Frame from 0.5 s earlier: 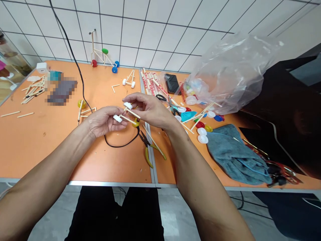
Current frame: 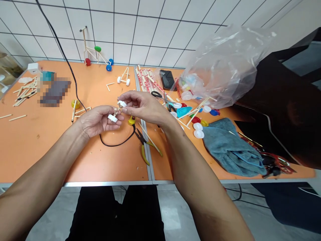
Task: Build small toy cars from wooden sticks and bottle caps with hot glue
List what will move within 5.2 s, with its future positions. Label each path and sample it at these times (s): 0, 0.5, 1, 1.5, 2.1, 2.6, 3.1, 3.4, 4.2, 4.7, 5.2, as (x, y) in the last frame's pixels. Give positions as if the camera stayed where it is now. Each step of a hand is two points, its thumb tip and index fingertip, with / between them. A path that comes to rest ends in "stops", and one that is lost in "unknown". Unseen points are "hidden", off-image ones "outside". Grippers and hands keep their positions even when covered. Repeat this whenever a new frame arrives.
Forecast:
wooden stick frame with two white bottle-cap wheels: (117, 111) (114, 108) (102, 98) (98, 95) (97, 94) (97, 93) (99, 94) stops
yellow hot glue gun: (132, 119) (132, 119) (131, 106) (131, 102) (129, 79) (137, 78) (129, 92) (127, 95) stops
left hand: (116, 112)/(118, 109) (114, 111)/(116, 107) (103, 101)/(105, 95) (100, 100)/(101, 92) (99, 99)/(100, 90) (99, 99)/(99, 90) (100, 100)/(100, 93) (102, 101)/(104, 93) stops
right hand: (117, 110)/(116, 104) (120, 109)/(118, 100) (131, 110)/(136, 110) (132, 111)/(133, 104) (129, 89)/(137, 89) (130, 73)/(132, 88) (121, 91)/(123, 98) (117, 99)/(119, 97) (116, 98)/(118, 98) (116, 98)/(115, 97) (115, 97)/(116, 96)

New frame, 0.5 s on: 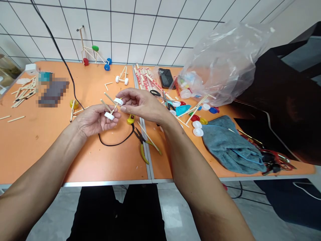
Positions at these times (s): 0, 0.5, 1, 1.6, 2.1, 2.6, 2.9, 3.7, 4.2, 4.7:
wooden stick frame with two white bottle-cap wheels: (112, 107) (101, 98) (97, 94) (95, 93) (95, 93) (97, 94) stops
yellow hot glue gun: (131, 118) (130, 105) (129, 101) (128, 79) (135, 77) (127, 91) (125, 94) stops
left hand: (113, 110)/(115, 106) (102, 101)/(103, 95) (99, 100)/(99, 92) (97, 99)/(98, 90) (97, 99)/(98, 90) (99, 100)/(99, 93) (100, 101)/(102, 93) stops
right hand: (118, 109)/(116, 100) (130, 109)/(135, 109) (131, 110)/(132, 103) (127, 88)/(135, 88) (128, 72)/(130, 87) (119, 90)/(121, 98) (115, 98)/(117, 96) (114, 98)/(116, 97) (114, 98)/(113, 96) (113, 96)/(114, 96)

